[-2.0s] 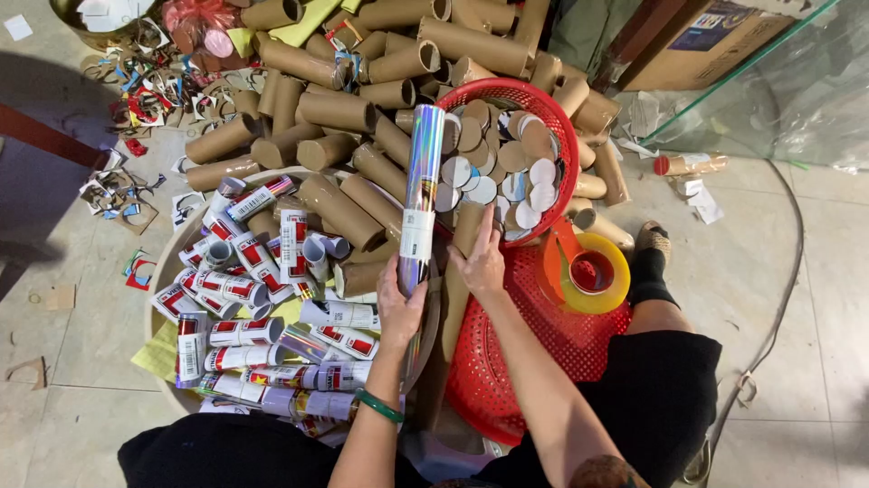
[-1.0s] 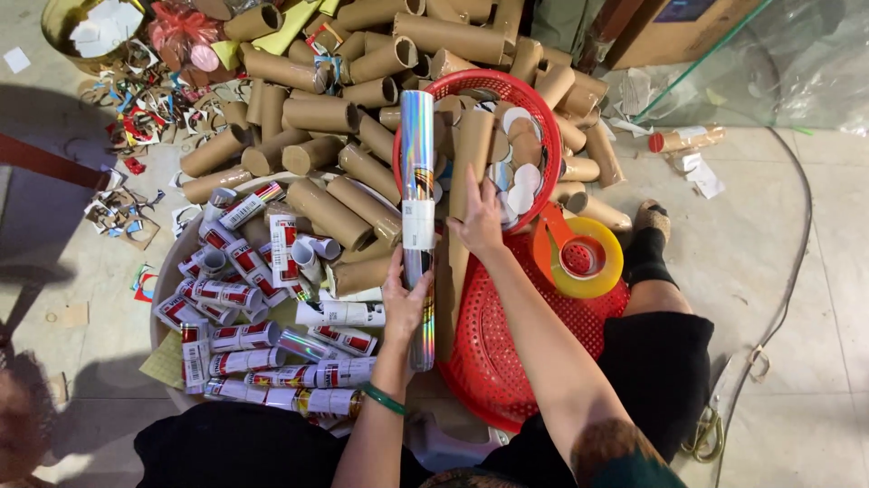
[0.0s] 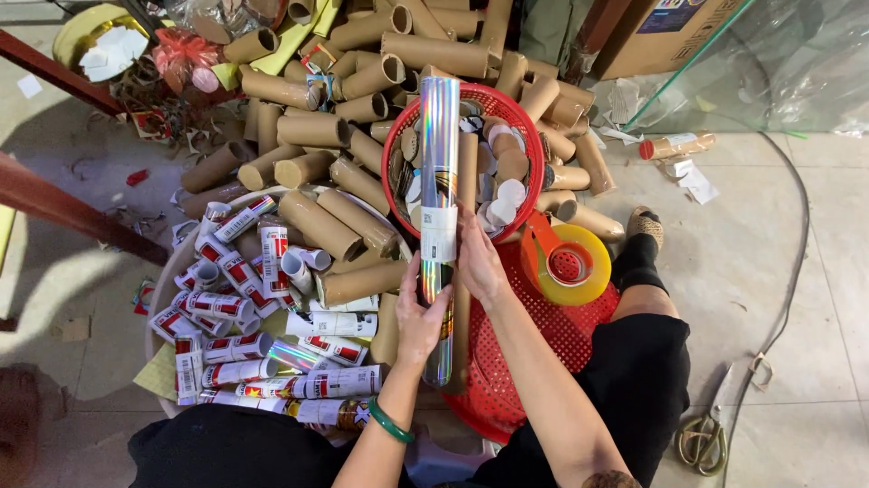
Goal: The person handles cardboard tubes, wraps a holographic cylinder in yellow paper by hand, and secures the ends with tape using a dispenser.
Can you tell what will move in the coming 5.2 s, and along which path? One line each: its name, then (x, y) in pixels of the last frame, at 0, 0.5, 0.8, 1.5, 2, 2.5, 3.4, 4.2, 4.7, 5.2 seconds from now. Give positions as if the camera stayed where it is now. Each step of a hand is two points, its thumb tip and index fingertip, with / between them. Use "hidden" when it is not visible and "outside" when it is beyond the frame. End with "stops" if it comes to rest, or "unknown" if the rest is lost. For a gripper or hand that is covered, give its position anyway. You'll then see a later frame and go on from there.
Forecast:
holographic foil roll: (439, 230) (459, 229) (430, 227) (394, 240) (368, 261) (364, 270) stops
white shipping label: (439, 233) (458, 233) (429, 229) (391, 236) (400, 248) (388, 274) (382, 280) (414, 289) (419, 287) (528, 240)
left hand: (447, 289)/(416, 253) (456, 292)/(431, 249) (436, 288)/(409, 248) (403, 287)/(371, 257) (382, 282)/(351, 260) (396, 281)/(390, 266) (391, 288)/(384, 270) (399, 282)/(358, 260) (401, 289)/(410, 290) (351, 278)/(356, 281)
right hand: (466, 218)/(454, 202) (452, 180)/(472, 151) (446, 191)/(455, 172) (398, 236)/(406, 225) (415, 251)/(410, 242) (435, 279)/(425, 272) (434, 294)/(431, 289) (433, 293)/(435, 288) (436, 289)/(439, 284) (537, 243)/(544, 243)

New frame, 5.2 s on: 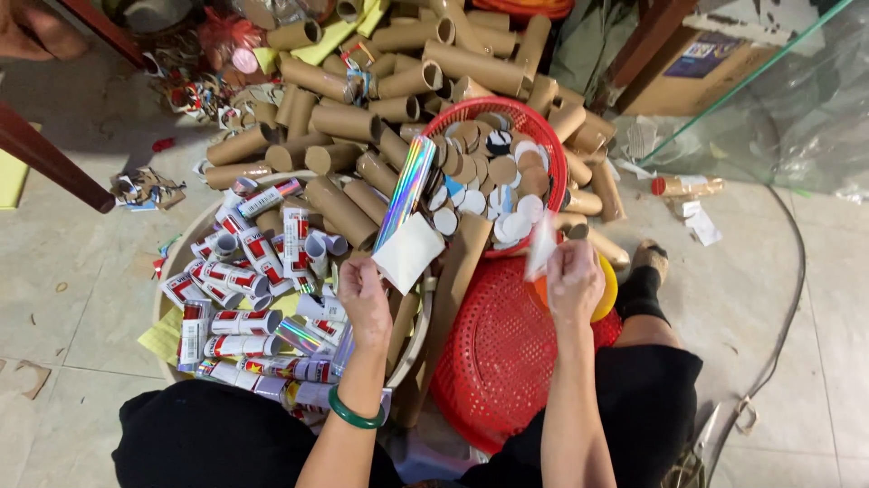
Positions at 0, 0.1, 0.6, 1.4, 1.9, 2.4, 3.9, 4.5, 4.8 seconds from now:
holographic foil roll: (383, 253) (383, 253) (383, 253) (383, 253) (383, 253) (383, 253) (441, 240) (497, 231) (504, 245)
long brown cardboard tube: (441, 314) (441, 314) (444, 316) (468, 277) (466, 262) (475, 269) (466, 312) stops
white shipping label: (542, 245) (590, 248) (516, 240) (483, 275) (473, 273) (475, 275) hidden hidden hidden
left hand: (367, 261)/(372, 264) (394, 259)/(398, 261) (470, 294)/(446, 250) (442, 198)/(482, 200) (437, 207)/(458, 191) (477, 215)/(468, 196) (442, 232)/(440, 214) (473, 221)/(483, 218) (493, 230)/(497, 233)
right hand: (550, 250)/(557, 250) (532, 244)/(539, 239) (522, 253)/(528, 235) (486, 270)/(494, 257) (469, 274)/(487, 242) (455, 277)/(479, 245) (465, 266)/(478, 242) (472, 270)/(498, 239) (521, 248)/(522, 239)

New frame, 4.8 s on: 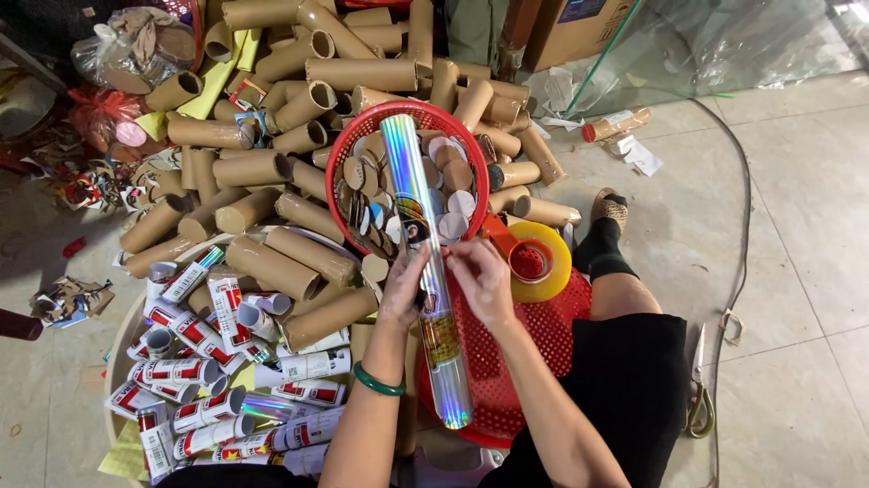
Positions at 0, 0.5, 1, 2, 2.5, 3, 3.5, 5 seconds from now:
holographic foil roll: (428, 268) (435, 281) (451, 295) (403, 264) (372, 223) (348, 188) (358, 202) (458, 213)
left hand: (424, 247)/(431, 245) (432, 256)/(438, 248) (467, 283)/(436, 254) (394, 236)/(403, 232) (340, 189)/(363, 191) (310, 158)/(339, 158) (345, 171)/(345, 169) (436, 194)/(473, 204)
right hand: (453, 259)/(452, 250) (445, 231)/(451, 227) (479, 181)/(488, 176) (479, 285)/(482, 277) (512, 295)/(501, 295) (457, 332)/(450, 281) (430, 344)/(439, 307) (444, 305)/(456, 264)

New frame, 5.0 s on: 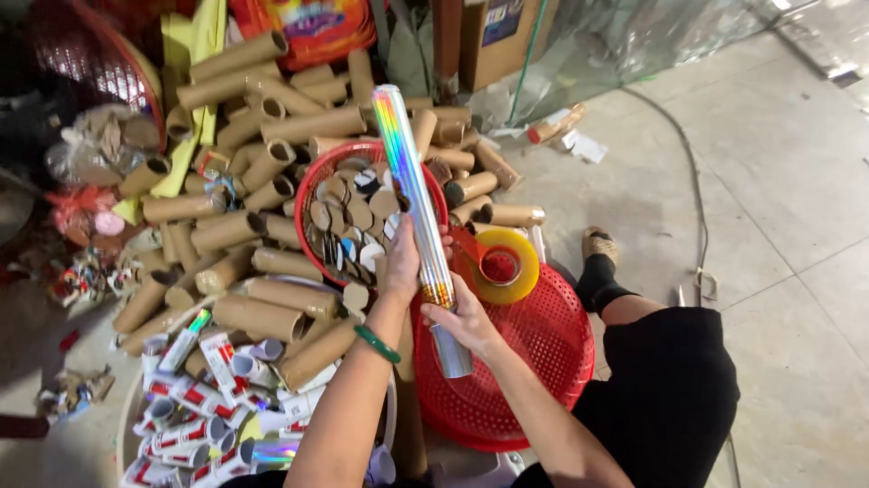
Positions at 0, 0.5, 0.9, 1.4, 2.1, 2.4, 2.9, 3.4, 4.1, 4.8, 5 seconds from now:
holographic foil roll: (422, 230) (431, 243) (367, 226) (360, 249) (259, 246) (262, 236) (259, 230) (262, 240) (265, 267) (288, 272) (288, 269)
left hand: (400, 218)/(435, 220) (420, 209)/(437, 212) (337, 202)/(361, 203) (325, 217)/(351, 218) (240, 242)/(249, 228) (252, 233)/(255, 218) (255, 237)/(252, 225) (258, 240)/(270, 228) (252, 262)/(267, 256) (274, 264)/(289, 249) (277, 265)/(289, 247)
right hand: (427, 317)/(431, 278) (457, 317)/(452, 294) (490, 315)/(479, 314) (449, 343)/(443, 326) (401, 361)/(399, 355) (383, 414)/(380, 403) (454, 326)/(455, 297) (465, 309)/(466, 285) (360, 393)/(353, 371) (371, 279)/(367, 275) (372, 299)/(370, 296)

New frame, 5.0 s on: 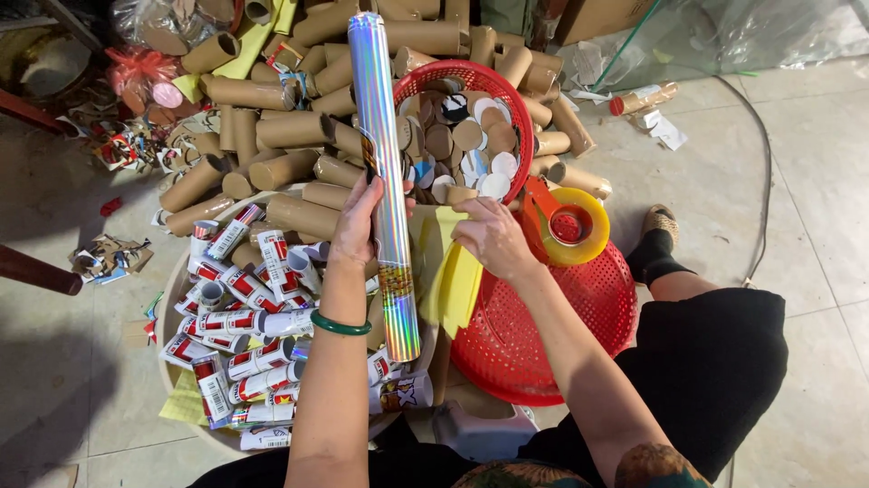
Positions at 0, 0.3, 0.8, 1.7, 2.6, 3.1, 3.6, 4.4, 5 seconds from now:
holographic foil roll: (384, 187) (394, 178) (411, 165) (375, 149) (330, 141) (357, 143) (369, 164) (480, 246) (499, 239)
long yellow paper strip: (452, 268) (497, 252) (505, 184) (484, 177) (513, 166) (668, 135) (610, 170) (563, 239) (565, 243)
left hand: (376, 179)/(389, 164) (391, 179)/(400, 168) (406, 170)/(421, 154) (378, 152)/(383, 135) (320, 134)/(329, 121) (348, 132)/(359, 124) (382, 171)/(366, 147) (497, 263)/(508, 226) (513, 256)/(523, 222)
right hand: (459, 239)/(459, 235) (512, 185)/(513, 184) (550, 173)/(543, 160) (546, 181)/(537, 175) (665, 66)/(664, 50) outside (428, 256)/(397, 247) (521, 205)/(522, 200) (523, 210)/(520, 202)

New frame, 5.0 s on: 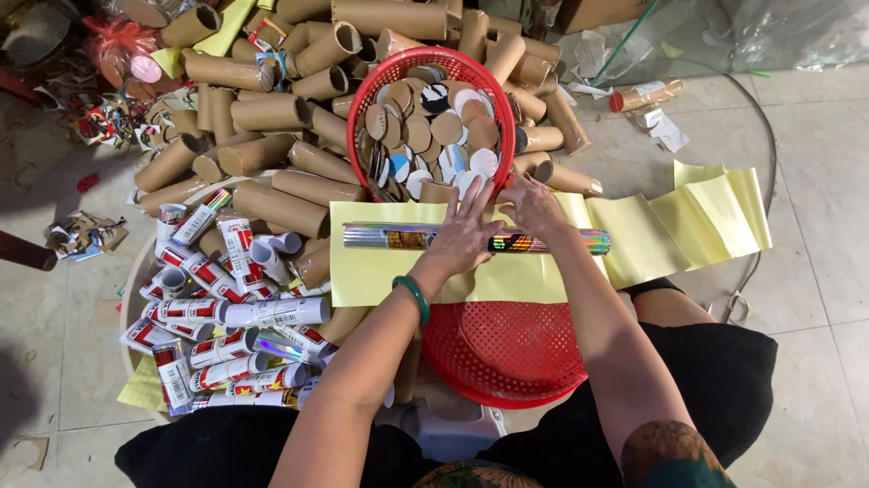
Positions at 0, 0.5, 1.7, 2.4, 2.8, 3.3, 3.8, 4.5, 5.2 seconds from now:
holographic foil roll: (475, 240) (434, 228) (342, 207) (331, 209) (327, 216) (318, 224) (310, 225) (301, 226) (351, 197)
long yellow paper strip: (543, 247) (521, 229) (501, 251) (494, 250) (400, 243) (393, 246) (391, 246) (395, 250) (441, 244)
creased yellow paper offcut: hidden hidden hidden hidden (609, 237) (625, 228) (640, 213) stops
left hand: (488, 258)/(500, 224) (468, 240)/(470, 213) (506, 213)/(504, 201) (498, 234)/(496, 198) (497, 225)/(484, 215) (474, 233)/(474, 215) (458, 230)/(449, 221) (457, 244)/(449, 187) (389, 216)/(396, 183)
right hand: (503, 210)/(501, 201) (499, 185)/(502, 180) (516, 208)/(520, 206) (524, 219)/(528, 204) (547, 231)/(551, 223) (579, 216)/(584, 206) (571, 165)/(563, 142) (514, 253)/(523, 227) (509, 228)/(512, 200)

